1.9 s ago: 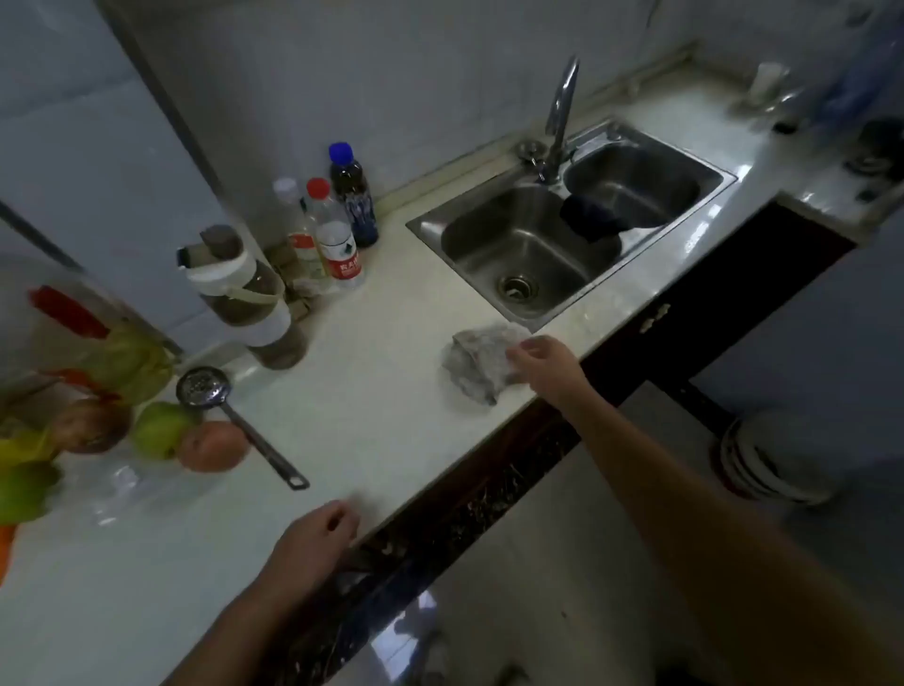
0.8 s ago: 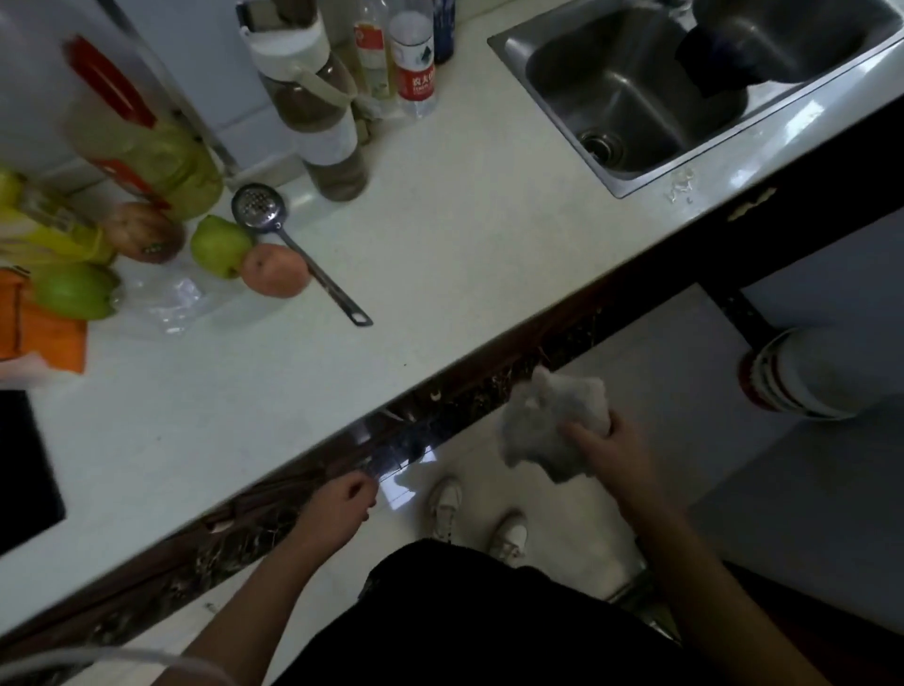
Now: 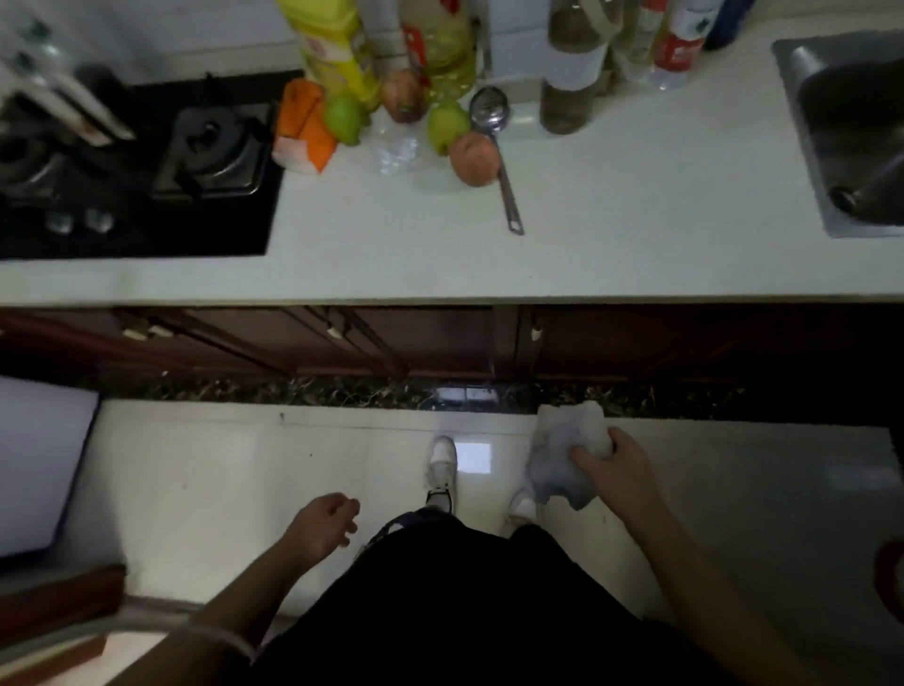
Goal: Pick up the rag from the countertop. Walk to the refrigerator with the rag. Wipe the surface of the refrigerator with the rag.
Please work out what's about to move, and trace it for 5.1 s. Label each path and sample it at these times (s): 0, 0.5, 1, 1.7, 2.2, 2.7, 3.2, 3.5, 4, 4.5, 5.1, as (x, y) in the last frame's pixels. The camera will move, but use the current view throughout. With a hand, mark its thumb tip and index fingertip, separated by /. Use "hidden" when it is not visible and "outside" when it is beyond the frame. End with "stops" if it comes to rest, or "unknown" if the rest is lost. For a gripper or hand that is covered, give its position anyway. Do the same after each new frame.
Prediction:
gray cleaning rag: (565, 453) (374, 474) (209, 496) (17, 472) outside outside outside outside outside hidden hidden
left hand: (355, 507)/(356, 525) (271, 660)/outside outside outside outside outside outside outside outside unknown
right hand: (568, 447)/(581, 448) (373, 467)/(379, 456) (203, 500)/(216, 476) (20, 471)/(10, 460) outside outside outside outside outside unknown

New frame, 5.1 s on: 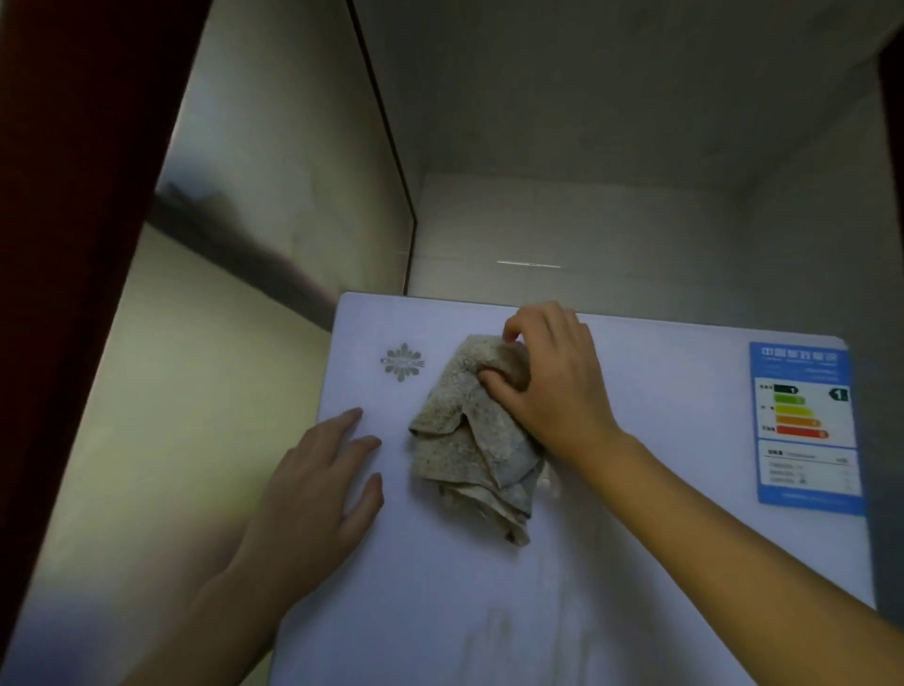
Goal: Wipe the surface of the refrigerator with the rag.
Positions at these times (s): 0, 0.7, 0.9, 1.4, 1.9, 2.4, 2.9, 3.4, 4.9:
gray cleaning rag: (477, 429) (451, 445) (451, 458) (468, 631) (508, 504) (470, 546) (468, 528) (463, 508) (570, 531)
left hand: (374, 479)/(370, 450) (358, 535)/(359, 487) (349, 544)/(349, 499) (338, 640)/(333, 580) (362, 578)/(358, 525) (357, 570)/(354, 516) (355, 582)/(352, 519) (355, 580)/(352, 518) (420, 548)/(418, 489)
right hand: (487, 369)/(509, 342) (434, 444)/(480, 372) (441, 480)/(474, 394) (470, 620)/(489, 544) (515, 497)/(533, 444) (464, 552)/(480, 484) (470, 525)/(478, 466) (466, 505)/(475, 449) (566, 524)/(564, 464)

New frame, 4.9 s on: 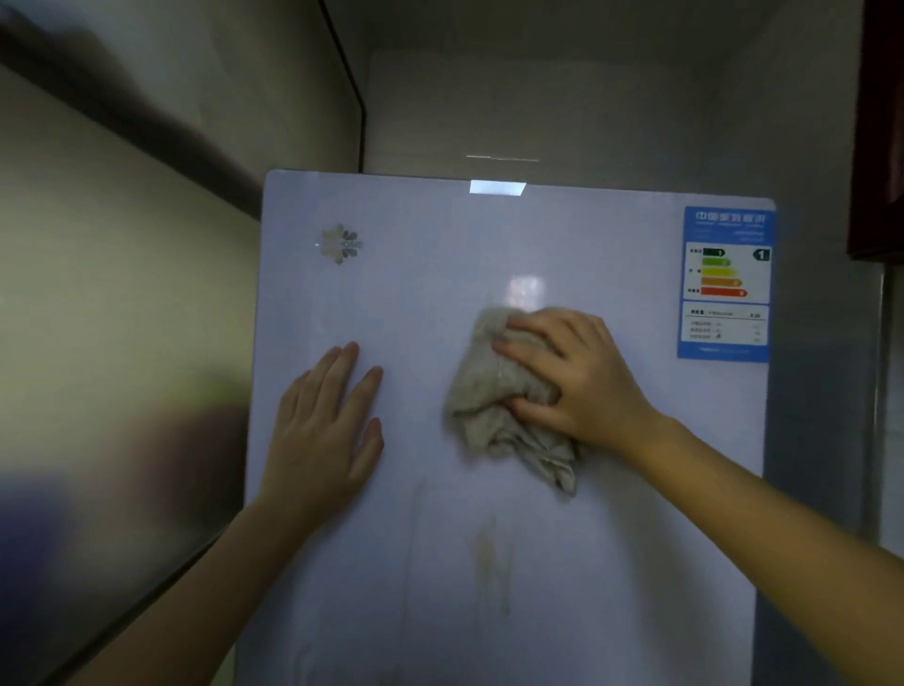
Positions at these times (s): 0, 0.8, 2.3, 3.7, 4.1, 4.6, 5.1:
gray cleaning rag: (507, 392) (504, 365) (558, 434) (484, 459) (424, 578) (408, 559) (425, 573)
left hand: (370, 417)/(366, 368) (372, 420)/(366, 368) (376, 434)/(368, 378) (331, 462)/(327, 413) (309, 507)/(305, 454) stops
right hand: (503, 386)/(503, 334) (505, 364)/(515, 307) (565, 419)/(557, 396) (478, 460)/(487, 417) (431, 589)/(412, 544) (413, 568)/(404, 521) (430, 583)/(422, 532)

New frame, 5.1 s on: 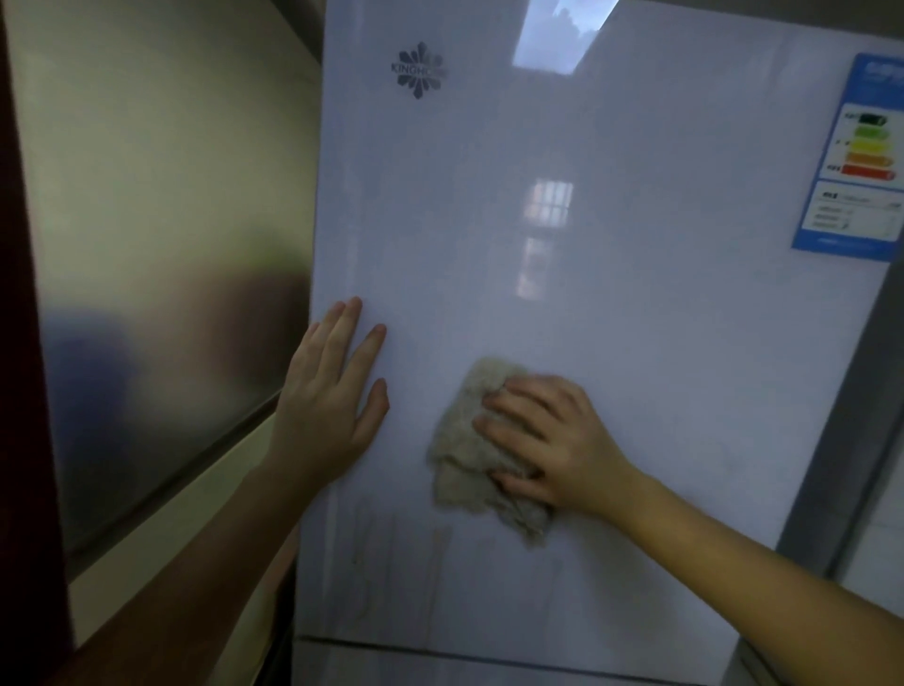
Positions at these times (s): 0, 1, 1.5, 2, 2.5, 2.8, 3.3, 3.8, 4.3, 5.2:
gray cleaning rag: (487, 444) (514, 463) (489, 439) (479, 511) (604, 499) (679, 482) (688, 534) (673, 544) (672, 433) (522, 438)
left hand: (380, 374)/(370, 321) (390, 392)/(379, 340) (397, 393)/(381, 338) (395, 391)/(381, 340) (415, 391)/(395, 344) (520, 395)/(511, 345) (542, 402)/(528, 345) (541, 402)/(527, 344) (542, 401)/(528, 345) (398, 441)/(383, 388)
right hand: (492, 453)/(486, 407) (518, 468)/(514, 423) (494, 440)/(497, 394) (482, 524)/(477, 477) (606, 502)/(624, 455) (684, 483)/(706, 439) (690, 537)/(703, 489) (669, 552)/(677, 502) (670, 434)/(691, 383) (530, 435)/(537, 389)

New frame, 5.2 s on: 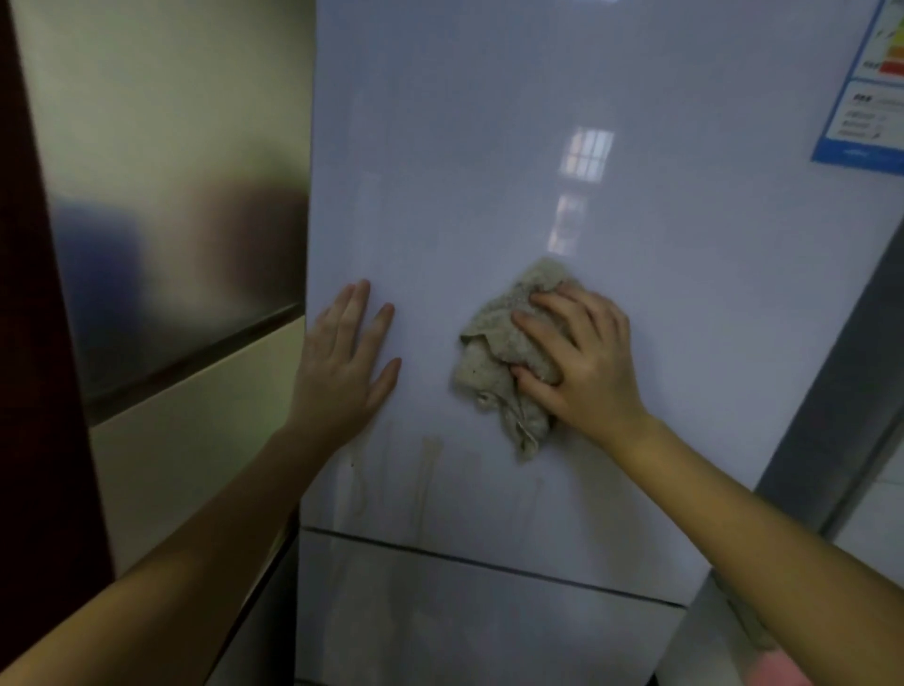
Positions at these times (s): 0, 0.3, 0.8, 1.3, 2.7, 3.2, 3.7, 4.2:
gray cleaning rag: (510, 354) (509, 469) (482, 428) (517, 460) (404, 510) (395, 484) (375, 500) (428, 541)
left hand: (392, 352)/(379, 301) (390, 352)/(378, 301) (394, 355)/(380, 301) (397, 355)/(378, 303) (342, 457)/(329, 413) (351, 491)/(329, 452) (333, 498)/(322, 463) (337, 524)/(322, 487)
right hand: (517, 351)/(527, 307) (513, 476)/(502, 442) (486, 436)/(491, 393) (520, 466)/(521, 426) (409, 515)/(406, 480) (398, 485)/(395, 449) (380, 505)/(378, 465) (430, 544)/(437, 507)

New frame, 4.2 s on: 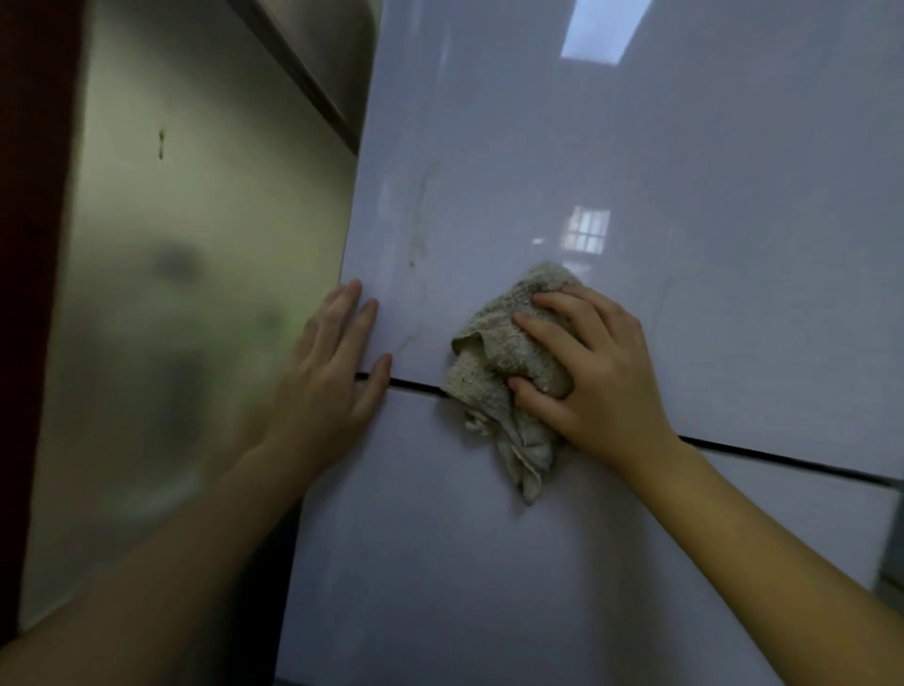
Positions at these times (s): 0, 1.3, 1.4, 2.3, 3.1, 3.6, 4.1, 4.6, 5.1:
gray cleaning rag: (511, 369) (441, 381) (474, 387) (435, 265) (549, 352) (635, 366) (669, 418) (705, 428) (696, 452)
left hand: (381, 350)/(364, 301) (370, 405)/(351, 346) (370, 406)/(351, 347) (384, 425)/(368, 369) (394, 427)/(371, 373) (406, 423)/(384, 368) (445, 425)/(435, 365) (445, 431)/(439, 366) (448, 437)/(440, 368)
right hand: (516, 372)/(526, 313) (446, 386)/(438, 324) (477, 388)/(470, 329) (437, 256)/(457, 214) (550, 345)/(575, 293) (642, 356)/(674, 310) (676, 412)/(706, 360) (718, 421)/(757, 386) (706, 445)/(744, 404)

